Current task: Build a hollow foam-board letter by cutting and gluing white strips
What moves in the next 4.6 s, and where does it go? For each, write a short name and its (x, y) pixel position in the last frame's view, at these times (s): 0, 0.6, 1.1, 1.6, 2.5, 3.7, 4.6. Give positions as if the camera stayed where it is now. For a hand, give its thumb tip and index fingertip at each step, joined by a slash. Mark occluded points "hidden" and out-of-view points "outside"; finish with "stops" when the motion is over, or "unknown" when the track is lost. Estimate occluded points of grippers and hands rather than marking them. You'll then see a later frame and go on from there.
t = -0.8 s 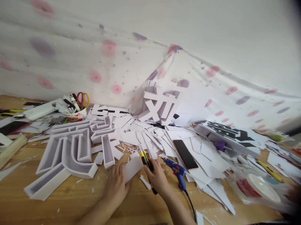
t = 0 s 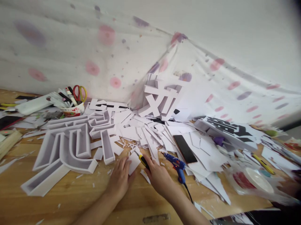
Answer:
yellow and black utility knife: (144, 162) (141, 163) (140, 163) (140, 164) (143, 169) (156, 170) (155, 181)
left hand: (134, 169)/(132, 161) (132, 170)/(133, 162) (131, 170)/(133, 162) (132, 169)/(133, 162) (132, 169)/(133, 162) (130, 166)/(130, 160) (132, 169)/(131, 168)
right hand: (147, 168)/(143, 155) (144, 170)/(138, 155) (144, 169)/(138, 155) (144, 170)/(138, 156) (150, 176)/(142, 161) (160, 175)/(154, 160) (144, 150)/(143, 152)

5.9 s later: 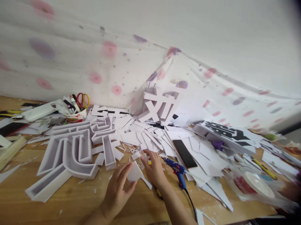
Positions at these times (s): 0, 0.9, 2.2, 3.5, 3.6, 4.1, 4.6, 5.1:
yellow and black utility knife: (157, 189) (157, 189) (157, 189) (151, 183) (155, 182) (155, 174) (120, 175) (117, 175)
small white foam-board strip: (135, 173) (94, 140) (98, 141) (100, 142) (100, 145) (108, 152) (113, 159) (112, 160)
left hand: (131, 176)/(132, 163) (92, 137)/(92, 137) (96, 140)/(97, 143) (99, 140)/(99, 134) (101, 141)/(101, 136) (112, 142)/(111, 148) (116, 146)/(113, 156) (113, 146)/(112, 156)
right hand: (142, 157)/(142, 151) (105, 160)/(109, 152) (106, 160)/(109, 153) (142, 159)/(143, 156) (148, 163)/(149, 159) (152, 168)/(150, 163) (120, 178)/(113, 168) (118, 179)/(112, 167)

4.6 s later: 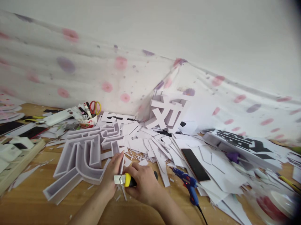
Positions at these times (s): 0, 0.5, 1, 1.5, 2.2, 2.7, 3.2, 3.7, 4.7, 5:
yellow and black utility knife: (132, 181) (131, 181) (130, 180) (131, 180) (132, 183) (133, 176) (140, 160) (131, 183) (136, 167) (143, 163)
small white foam-board strip: (122, 165) (121, 166) (120, 166) (121, 168) (122, 171) (121, 172) (124, 180) (119, 171) (121, 177) (117, 167)
left hand: (126, 152)/(122, 162) (123, 152)/(122, 162) (121, 153)/(121, 161) (120, 156)/(121, 159) (122, 158)/(122, 163) (123, 159)/(122, 166) (125, 162)/(123, 169) (121, 159)/(120, 166) (122, 161)/(121, 171) (114, 156)/(116, 159)
right hand: (128, 185)/(122, 174) (127, 187)/(121, 174) (127, 186)/(122, 175) (129, 181)/(129, 177) (130, 186)/(129, 182) (131, 178)/(131, 175) (137, 163)/(136, 161) (129, 185)/(127, 182) (133, 169)/(132, 167) (141, 164)/(139, 160)

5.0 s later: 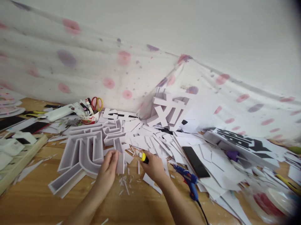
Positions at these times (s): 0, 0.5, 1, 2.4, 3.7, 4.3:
yellow and black utility knife: (146, 159) (152, 164) (154, 168) (159, 172) (159, 172) (151, 165)
small white foam-board strip: (120, 163) (103, 142) (108, 141) (108, 142) (110, 144) (105, 148)
left hand: (118, 152)/(119, 155) (103, 138)/(103, 134) (103, 140)/(107, 138) (103, 141)/(109, 139) (106, 143)/(109, 144) (106, 146)/(104, 142)
right hand: (143, 161)/(142, 157) (150, 166)/(149, 164) (150, 168)/(149, 166) (116, 154)/(119, 148) (116, 155)/(118, 148) (148, 159)/(150, 156)

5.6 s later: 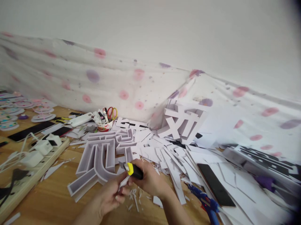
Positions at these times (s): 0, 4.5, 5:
yellow and black utility knife: (136, 171) (142, 176) (145, 179)
small white foam-board strip: (124, 182) (126, 183) (129, 175)
left hand: (132, 173)/(129, 179) (130, 170)/(129, 177) (127, 166)/(126, 167)
right hand: (132, 179)/(128, 171) (142, 180)/(142, 178) (136, 177)/(136, 174)

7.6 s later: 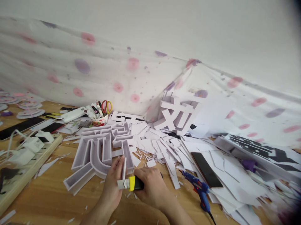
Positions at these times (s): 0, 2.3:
right hand: (138, 187)/(136, 184) (141, 181)/(140, 179)

